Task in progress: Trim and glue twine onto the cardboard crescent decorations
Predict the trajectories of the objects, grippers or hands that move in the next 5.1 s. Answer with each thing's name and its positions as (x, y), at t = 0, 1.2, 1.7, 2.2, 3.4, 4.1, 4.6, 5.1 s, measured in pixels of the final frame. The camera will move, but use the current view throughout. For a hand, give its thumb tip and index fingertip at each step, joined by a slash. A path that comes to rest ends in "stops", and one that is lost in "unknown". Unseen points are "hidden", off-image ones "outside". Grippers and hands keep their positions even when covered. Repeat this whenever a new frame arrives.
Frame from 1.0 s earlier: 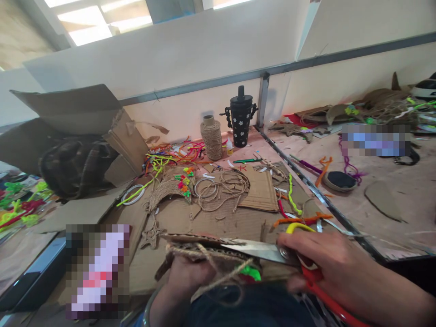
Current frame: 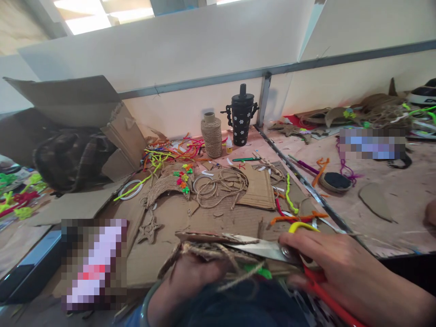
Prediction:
scissors with red and yellow handles: (289, 253) (292, 260) (288, 260) (284, 256) (278, 240) (250, 206) (242, 211) (242, 211)
twine-covered cardboard crescent with flowers: (218, 253) (226, 261) (227, 262) (228, 263) (231, 258) (205, 242) (198, 228) (210, 214)
left hand: (232, 261)/(229, 250) (244, 272)/(248, 266) (246, 275)/(245, 263) (252, 278)/(257, 255) (255, 279)/(265, 261) (200, 234)/(202, 227) (191, 218)/(191, 213) (194, 232)/(201, 229)
right hand: (284, 264)/(290, 260) (293, 268)/(285, 257) (291, 270)/(281, 256) (282, 264)/(289, 266) (275, 251)/(280, 242) (261, 213)/(253, 201) (214, 251)/(208, 231) (230, 223)/(227, 220)

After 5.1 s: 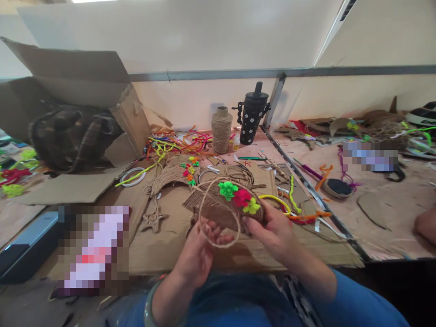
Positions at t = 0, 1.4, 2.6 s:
scissors with red and yellow handles: (268, 203) (268, 203) (256, 205)
twine-covered cardboard crescent with flowers: (223, 207) (256, 253) (218, 225)
left hand: (208, 223)/(212, 220) (258, 283)/(257, 242) (220, 224)/(215, 214)
right hand: (244, 217)/(240, 214) (286, 253)/(272, 252) (260, 199)/(255, 195)

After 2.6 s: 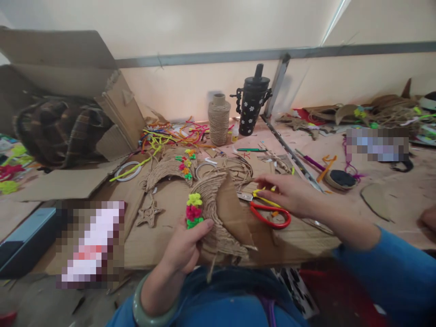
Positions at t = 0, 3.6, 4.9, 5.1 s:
twine-covered cardboard crescent with flowers: (213, 221) (205, 215) stops
left hand: (215, 219)/(210, 209) (203, 214)/(197, 203) (203, 213)/(200, 209) (203, 213)/(200, 212)
right hand: (258, 193)/(253, 188) (260, 189)/(254, 194) (265, 187)/(260, 191) (264, 188)/(259, 192)

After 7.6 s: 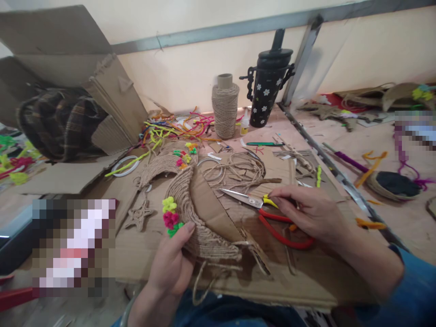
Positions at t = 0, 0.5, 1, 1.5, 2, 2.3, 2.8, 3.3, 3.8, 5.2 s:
scissors with red and yellow handles: (263, 204) (263, 204) (263, 204) (262, 204) (263, 204) (263, 204) (263, 204) (263, 204) (265, 202) (243, 232)
twine-covered cardboard crescent with flowers: (196, 222) (197, 222) (197, 222) (196, 222) (196, 223) (196, 223) (195, 222) (196, 222) (192, 220) (182, 214)
left hand: (194, 220)/(194, 212) (194, 220)/(193, 207) (194, 221)/(193, 211) (194, 221)/(193, 210) (193, 221)/(192, 209) (194, 221)/(192, 209) (193, 220)/(193, 213) (193, 221)/(193, 209) (189, 219)/(187, 209) (181, 214)/(180, 211)
right hand: (278, 195)/(270, 203) (278, 196)/(270, 203) (278, 196)/(270, 205) (278, 196)/(270, 205) (278, 196)/(271, 205) (279, 196)/(271, 205) (280, 195)/(271, 204) (272, 202)/(267, 202) (275, 211)/(267, 202) (240, 253)/(228, 224)

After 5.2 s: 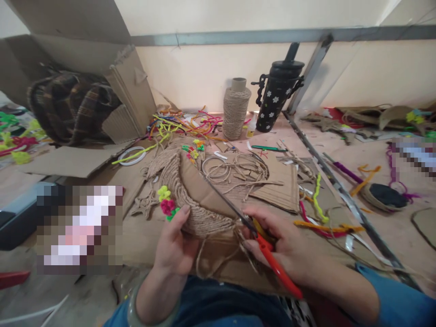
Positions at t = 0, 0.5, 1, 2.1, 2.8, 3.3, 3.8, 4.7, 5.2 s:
scissors with red and yellow handles: (249, 225) (255, 223) (270, 220) (265, 233) (265, 237) (265, 238) (269, 239) (276, 239) (276, 239)
twine-covered cardboard crescent with flowers: (191, 205) (187, 201) (179, 203) (174, 207) (174, 209) (172, 210) (163, 209) (155, 211) (157, 207)
left hand: (190, 205)/(190, 201) (184, 204)/(185, 198) (178, 205)/(180, 199) (169, 211)/(168, 208) (169, 211)/(171, 206) (167, 213)/(169, 205) (163, 214)/(160, 204) (158, 213)/(156, 204) (152, 211)/(150, 197)
right hand: (246, 244)/(235, 216) (247, 239)/(237, 213) (267, 257)/(257, 214) (272, 272)/(257, 238) (267, 272)/(257, 243) (272, 265)/(261, 251) unknown

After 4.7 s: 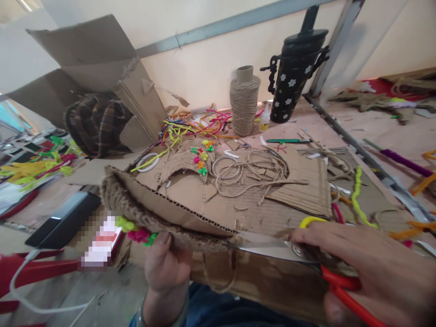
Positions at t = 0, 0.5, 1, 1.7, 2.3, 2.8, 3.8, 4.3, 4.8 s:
scissors with red and yellow handles: (301, 252) (301, 252) (297, 254) (295, 253) (299, 256) (297, 254) (296, 253) (294, 258) (289, 247)
twine-covered cardboard crescent with flowers: (162, 221) (166, 216) (166, 223) (170, 219) (174, 218) (181, 218) (187, 220) stops
left hand: (165, 223)/(163, 213) (160, 220)/(159, 205) (168, 226)/(168, 215) (167, 224)/(170, 211) (172, 223)/(173, 215) (176, 222)/(177, 207) (185, 225)/(182, 213) (182, 224)/(179, 203) (184, 223)/(180, 207)
right hand: (325, 287)/(306, 271) (323, 291)/(305, 274) (318, 288)/(294, 272) (314, 281)/(286, 257) (317, 274)/(292, 259) (315, 275)/(287, 254) (314, 270)/(286, 253) (299, 272)/(288, 261) (297, 269)/(283, 245)

